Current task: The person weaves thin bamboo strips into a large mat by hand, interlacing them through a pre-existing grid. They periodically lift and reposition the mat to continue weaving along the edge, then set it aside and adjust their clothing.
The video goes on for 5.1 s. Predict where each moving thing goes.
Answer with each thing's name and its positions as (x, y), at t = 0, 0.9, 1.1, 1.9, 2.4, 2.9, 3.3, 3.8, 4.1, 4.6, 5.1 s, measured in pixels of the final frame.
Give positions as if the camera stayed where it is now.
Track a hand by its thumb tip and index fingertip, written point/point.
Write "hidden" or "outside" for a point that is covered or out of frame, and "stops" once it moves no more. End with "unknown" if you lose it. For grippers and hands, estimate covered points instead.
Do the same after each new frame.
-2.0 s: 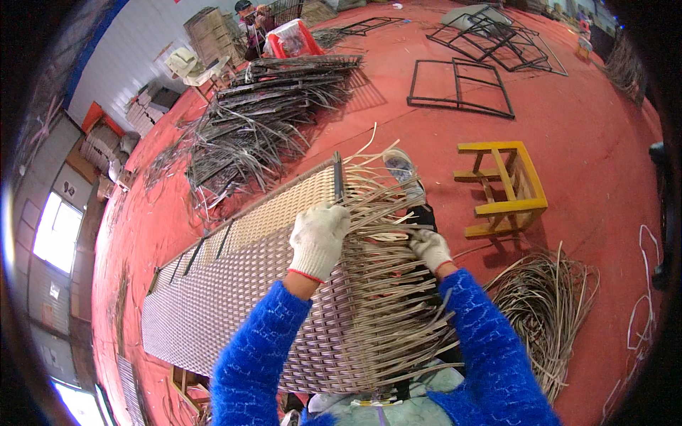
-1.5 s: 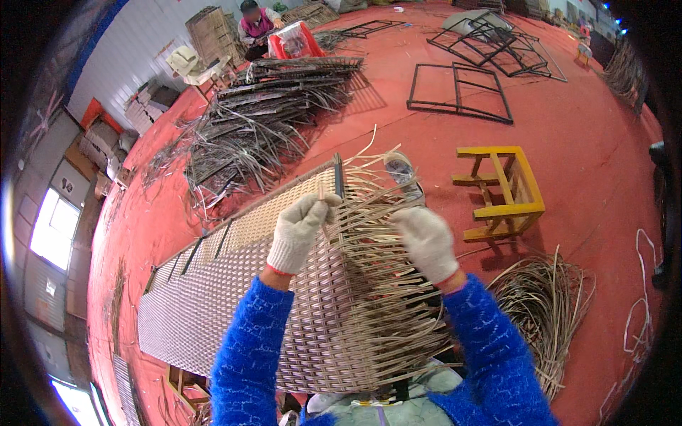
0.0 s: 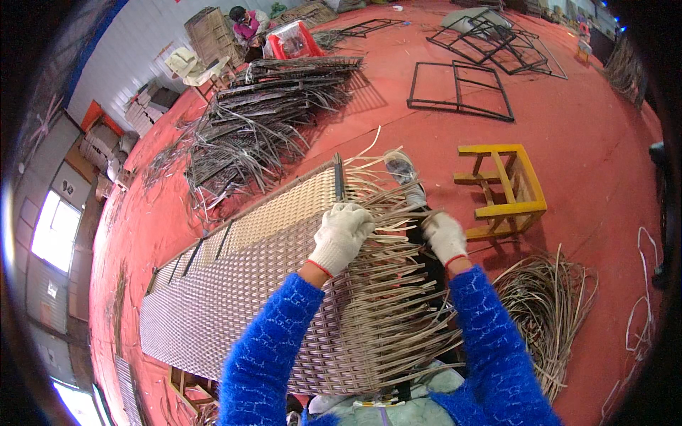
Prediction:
thin tan weaving strip: (400, 216) (339, 209) (344, 215) (355, 231) (405, 227) (347, 217) (352, 222) (385, 216) (358, 214) (354, 224) (354, 224)
left hand: (369, 227)/(368, 220) (317, 209)/(319, 217) (324, 221)/(321, 227) (349, 231)/(339, 231) (357, 210)/(355, 204) (330, 216)/(322, 221) (340, 219)/(331, 223) (365, 209)/(366, 202) (342, 209)/(339, 216) (337, 219)/(330, 224) (345, 225)/(336, 225)
right hand: (429, 223)/(432, 223) (366, 237)/(367, 230) (368, 237)/(366, 230) (363, 245)/(362, 243) (448, 201)/(447, 197) (361, 229)/(362, 227) (355, 228)/(362, 230) (405, 221)/(399, 224) (368, 218)/(366, 225) (355, 232)/(363, 234) (351, 232)/(352, 232)

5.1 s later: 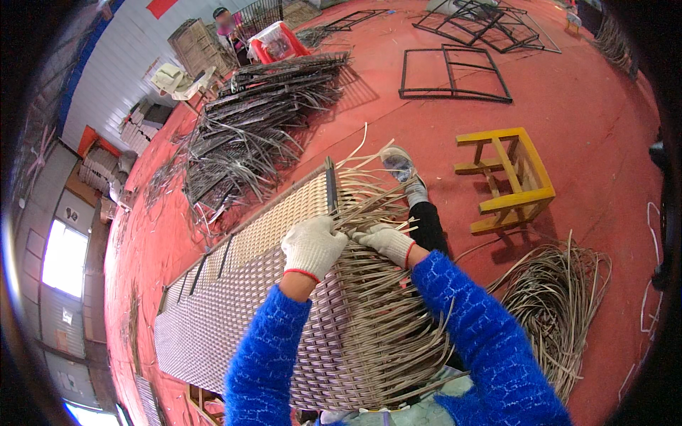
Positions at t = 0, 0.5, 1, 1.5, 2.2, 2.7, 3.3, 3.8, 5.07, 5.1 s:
thin tan weaving strip: (350, 232) (386, 224) (336, 217) (347, 224) (410, 236) (337, 215) (345, 220) (384, 209) (337, 215) (337, 215)
left hand: (340, 236)/(330, 236) (359, 217)/(359, 212) (311, 213)/(311, 222) (330, 227)/(320, 230) (352, 212)/(350, 211) (318, 221)/(315, 231) (336, 221)/(327, 224) (357, 211)/(351, 205) (320, 219)/(312, 221) (322, 219)/(313, 220)
right hand: (348, 241)/(350, 239) (405, 224)/(409, 225) (358, 231)/(358, 230) (352, 227)/(360, 230) (435, 190)/(436, 189) (352, 224)/(357, 223) (346, 226)/(358, 229) (412, 209)/(416, 210) (347, 219)/(354, 220) (347, 219)/(354, 220)

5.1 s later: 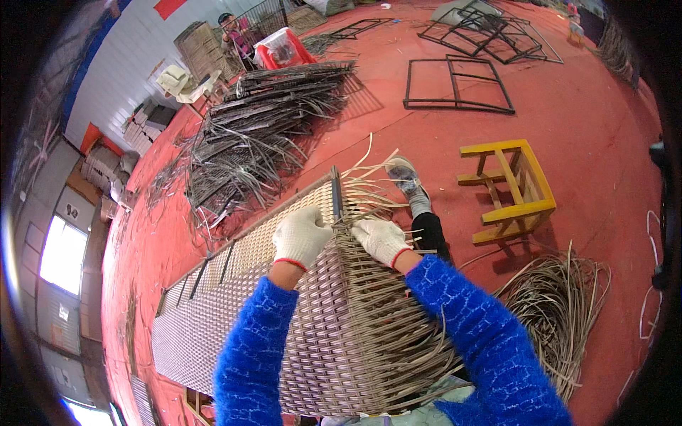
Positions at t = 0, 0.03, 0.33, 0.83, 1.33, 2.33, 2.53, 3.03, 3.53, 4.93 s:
thin tan weaving strip: (342, 225) (342, 225) (349, 218) (353, 221) (353, 222) (379, 179) (342, 201) (347, 217) (349, 217) (381, 213)
left hand: (326, 228)/(318, 229) (327, 228)/(319, 229) (336, 226)/(328, 223) (341, 226)/(332, 222) (344, 219)/(329, 215) (328, 179)/(341, 184) (322, 189)/(326, 196) (332, 213)/(330, 213) (336, 215)/(333, 212) (335, 227)/(344, 221)
right hand: (352, 228)/(358, 229) (352, 228)/(358, 229) (353, 222)/(357, 220) (350, 226)/(355, 231) (351, 226)/(359, 232) (420, 186)/(420, 187) (357, 213)/(360, 213) (358, 218)/(355, 216) (347, 225)/(349, 225) (418, 216)/(418, 212)

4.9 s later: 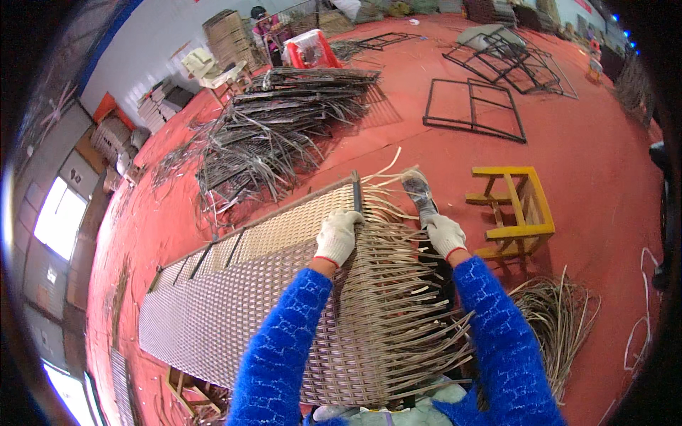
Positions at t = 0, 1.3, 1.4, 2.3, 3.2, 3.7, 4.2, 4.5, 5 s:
large woven wicker panel on metal frame: (282, 300) (255, 289) (253, 287) (243, 243) (241, 259) stops
left hand: (351, 224)/(360, 220) (239, 365)/(228, 368) (235, 364)/(229, 363) (277, 254)/(294, 248) (282, 382)/(282, 379) (331, 390)/(324, 389) (306, 395)/(303, 392) (227, 376)/(225, 371) (218, 403)/(242, 408)
right hand: (428, 225)/(428, 221) (388, 377)/(355, 375) (388, 366)/(359, 364) (364, 261)/(360, 243) (334, 310)/(338, 298) (322, 284)/(329, 272) (360, 230)/(365, 218) (301, 245)/(305, 233) (255, 253)/(259, 241)

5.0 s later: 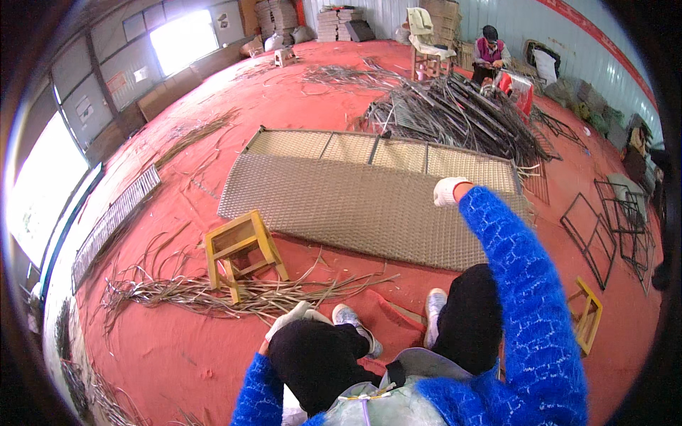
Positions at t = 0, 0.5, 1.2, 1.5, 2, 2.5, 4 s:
left hand: (302, 305)/(325, 325) (360, 303)/(355, 299) (363, 276)/(358, 280) (360, 279)/(355, 280) (359, 273)/(357, 273) (354, 270)/(353, 269) (352, 264)/(346, 268)
right hand: (435, 207)/(440, 200) (446, 198)/(448, 200) (401, 185)/(402, 182) (398, 188)/(398, 183) (374, 212)/(373, 209) (401, 184)/(402, 185) (397, 194)/(399, 175)

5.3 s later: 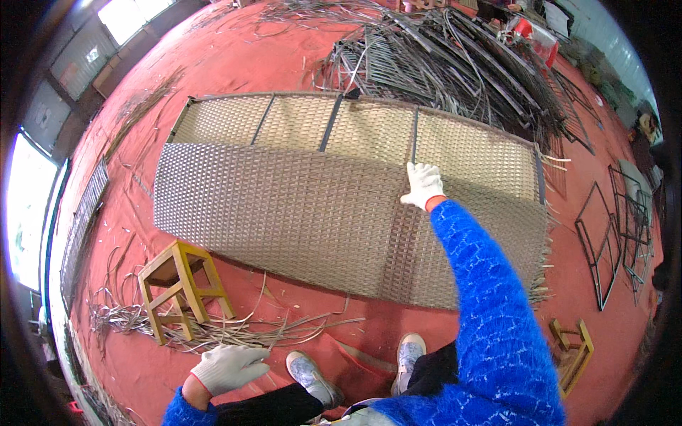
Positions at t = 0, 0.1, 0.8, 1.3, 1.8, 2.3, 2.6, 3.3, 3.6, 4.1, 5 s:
large woven wicker panel on metal frame: (346, 192) (346, 192) (346, 192) (346, 192) (346, 192) (346, 192) (346, 192) (319, 183) (325, 179) (362, 145) (361, 146)
left hand: (269, 370)/(267, 355) (268, 369)/(267, 355) (264, 366)/(262, 354) (265, 363)/(263, 352) (261, 357)/(261, 348) (262, 354)/(262, 346) (257, 355)/(258, 347) (299, 321)/(297, 316) (305, 280)/(306, 296) (370, 261)/(366, 269) (392, 223)/(381, 180)
right hand: (404, 197)/(412, 166) (403, 180)/(413, 169) (368, 176)/(386, 163) (319, 194)/(324, 154) (334, 160)/(346, 150) (314, 173)/(323, 153) (358, 157)/(375, 161) (360, 170)/(387, 174) (369, 185)/(394, 187) (447, 179)/(470, 171) (515, 185)/(531, 150)

